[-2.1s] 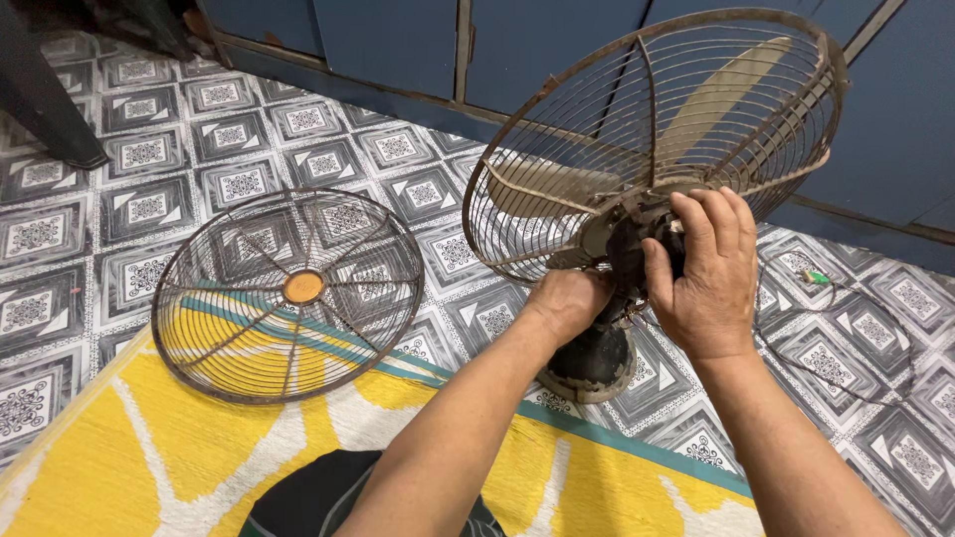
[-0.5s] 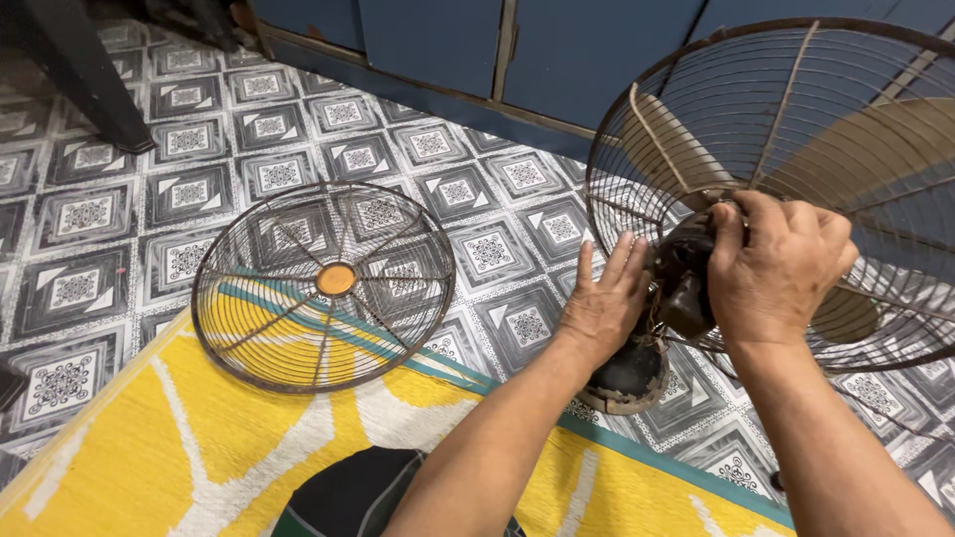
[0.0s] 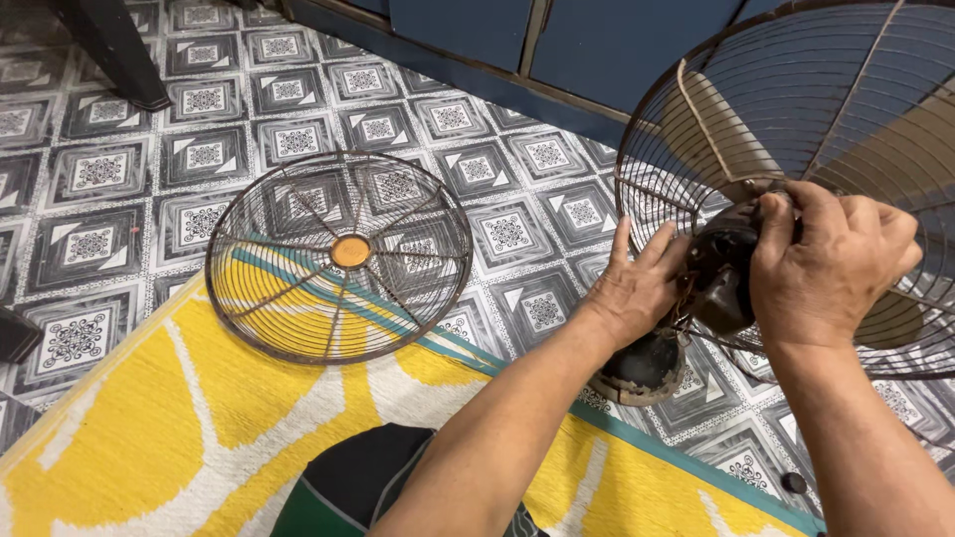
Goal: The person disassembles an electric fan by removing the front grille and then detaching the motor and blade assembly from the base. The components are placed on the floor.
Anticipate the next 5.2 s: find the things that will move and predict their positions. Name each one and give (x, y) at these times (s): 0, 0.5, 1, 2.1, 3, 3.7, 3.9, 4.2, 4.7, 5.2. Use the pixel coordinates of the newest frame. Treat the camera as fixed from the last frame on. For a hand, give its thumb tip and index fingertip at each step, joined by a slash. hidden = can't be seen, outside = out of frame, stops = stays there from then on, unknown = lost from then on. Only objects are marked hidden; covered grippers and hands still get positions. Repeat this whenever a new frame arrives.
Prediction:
old metal electric fan: (754, 224) (754, 217) (738, 210) (719, 204) (724, 201) stops
left hand: (643, 290)/(673, 277) (652, 286)/(671, 272) (659, 261)/(655, 258) (645, 270)/(665, 266) (642, 277)/(660, 264) (646, 276)/(655, 274) (640, 282)/(652, 279) (641, 276)/(654, 269) (649, 270)/(656, 262) (649, 280)/(666, 263)
right hand: (781, 223)/(789, 219) (726, 229)/(800, 194) (665, 259)/(780, 171) (653, 249)/(764, 164) (666, 244)/(771, 165) (656, 242)/(764, 168) (663, 241)/(770, 167) (671, 242)/(777, 171) (669, 243)/(771, 169) (664, 238)/(772, 168)

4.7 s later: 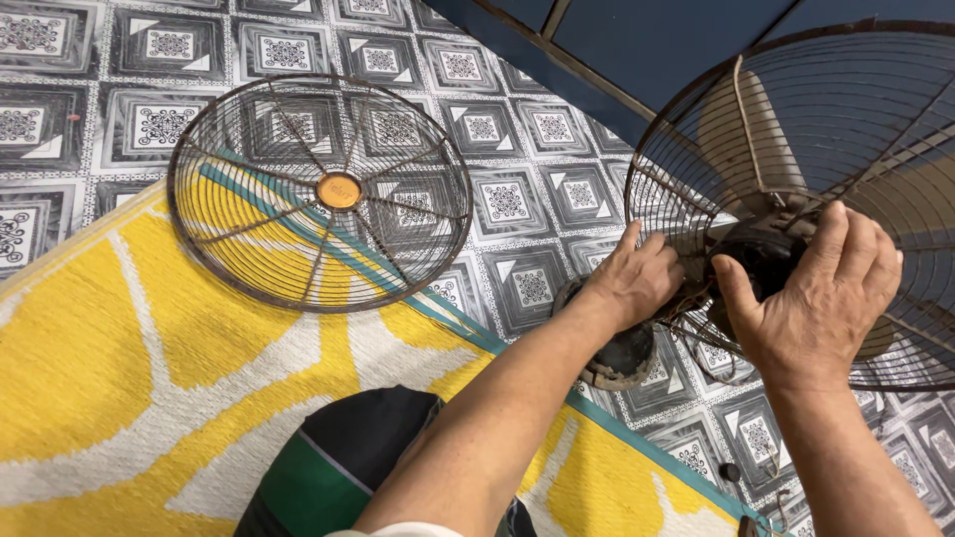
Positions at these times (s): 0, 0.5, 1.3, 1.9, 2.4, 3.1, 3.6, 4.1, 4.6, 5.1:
left hand: (661, 281)/(666, 275) (655, 290)/(673, 277) (645, 276)/(687, 256) (663, 286)/(660, 289) (644, 291)/(650, 300) (657, 285)/(657, 283) (654, 285)/(660, 291) (666, 284)/(678, 263) (660, 279)/(661, 286) (664, 289)/(671, 273)
right hand: (719, 264)/(834, 217) (717, 259)/(834, 217) (721, 264)/(826, 225) (721, 256)/(835, 214) (732, 258)/(845, 207) (723, 260)/(833, 213) (729, 261)/(839, 212) (726, 258)/(832, 214) (742, 258)/(825, 219) (738, 259)/(835, 213)

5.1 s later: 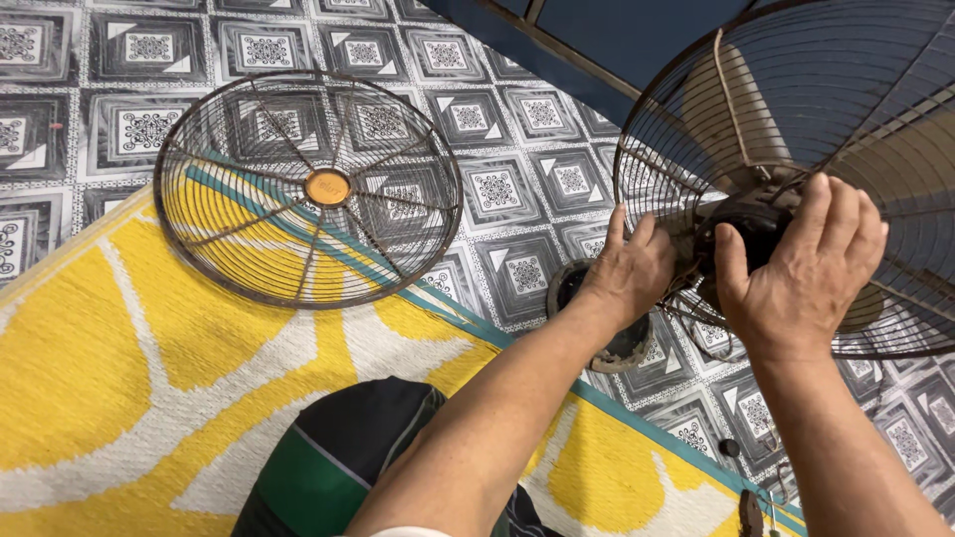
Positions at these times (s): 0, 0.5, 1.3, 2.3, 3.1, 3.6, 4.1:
left hand: (654, 269)/(661, 253) (642, 276)/(651, 264) (640, 260)/(649, 269) (642, 260)/(649, 264) stops
right hand: (727, 236)/(822, 184) (701, 260)/(818, 182) (709, 245)/(820, 189) stops

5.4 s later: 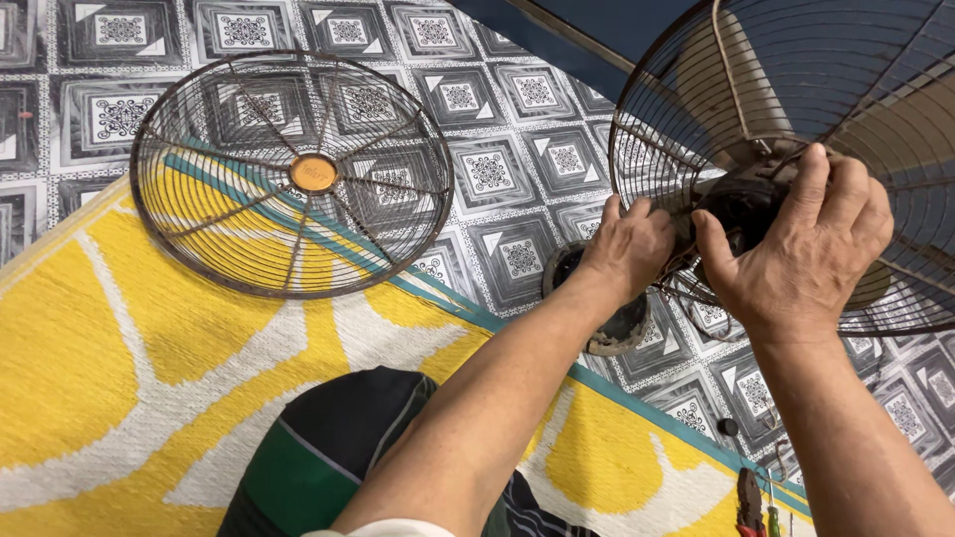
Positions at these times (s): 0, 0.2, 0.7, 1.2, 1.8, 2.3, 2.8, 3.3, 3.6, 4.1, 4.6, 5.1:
left hand: (650, 248)/(657, 241) (649, 245)/(651, 243) (618, 259)/(637, 247) (646, 241)/(652, 244) (633, 261)/(645, 262) (634, 252)/(644, 238) (639, 240)/(650, 251) (652, 251)/(652, 260) (642, 241)/(662, 225) (648, 243)/(656, 245) (647, 250)/(674, 223) (654, 239)/(673, 229)

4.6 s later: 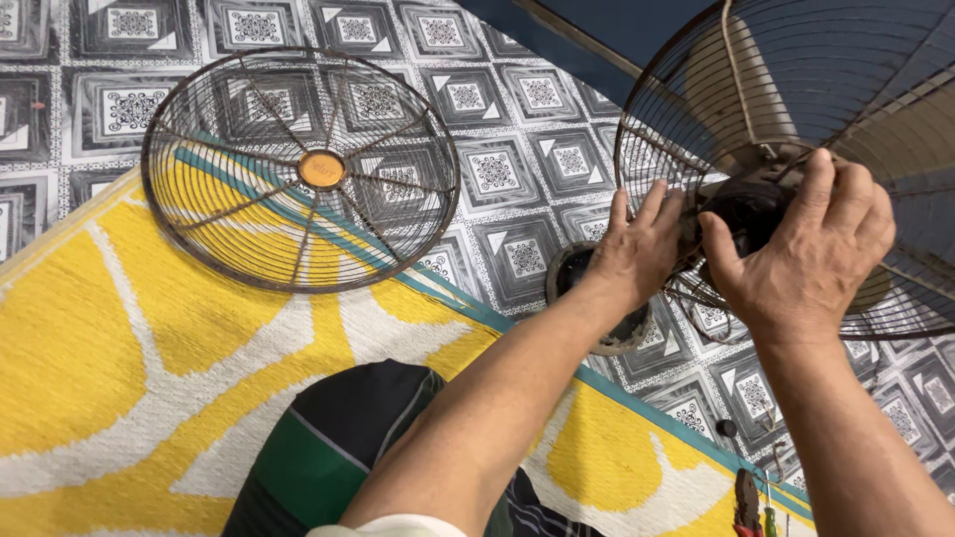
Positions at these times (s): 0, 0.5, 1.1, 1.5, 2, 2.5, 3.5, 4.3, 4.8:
left hand: (649, 250)/(676, 225) (656, 240)/(675, 231) (643, 242)/(646, 256) (648, 247)/(655, 251) (653, 243)/(660, 247) (633, 247)/(654, 253) (653, 241)/(657, 248) (620, 254)/(643, 260) (645, 254)/(647, 264)
right hand: (714, 227)/(819, 173) (714, 229)/(818, 175) (716, 228)/(819, 176) (717, 227)/(823, 174) (715, 226)/(822, 168) (711, 225)/(818, 169) (709, 225)/(817, 170) (754, 184)/(817, 176) (788, 172)/(842, 191)

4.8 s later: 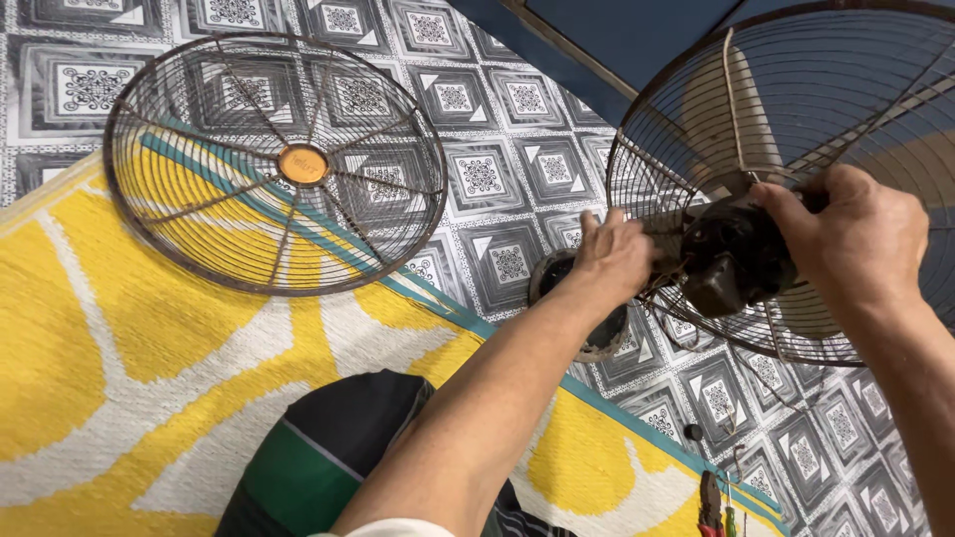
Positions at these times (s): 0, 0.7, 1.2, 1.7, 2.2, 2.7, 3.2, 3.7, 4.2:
old metal electric fan: (746, 212) (722, 207) stops
left hand: (624, 262)/(625, 272) (601, 272)/(620, 269) (621, 256)/(636, 251) (622, 258)/(619, 265) (632, 251)/(633, 259) (622, 256)/(621, 258) (626, 256)/(628, 250) (608, 258)/(609, 267) (617, 253)/(620, 262)
right hand: (765, 191)/(811, 211) (659, 281)/(801, 189) (664, 316)/(769, 190) (669, 314)/(763, 193) (669, 311)/(774, 193) (670, 307)/(782, 194) stops

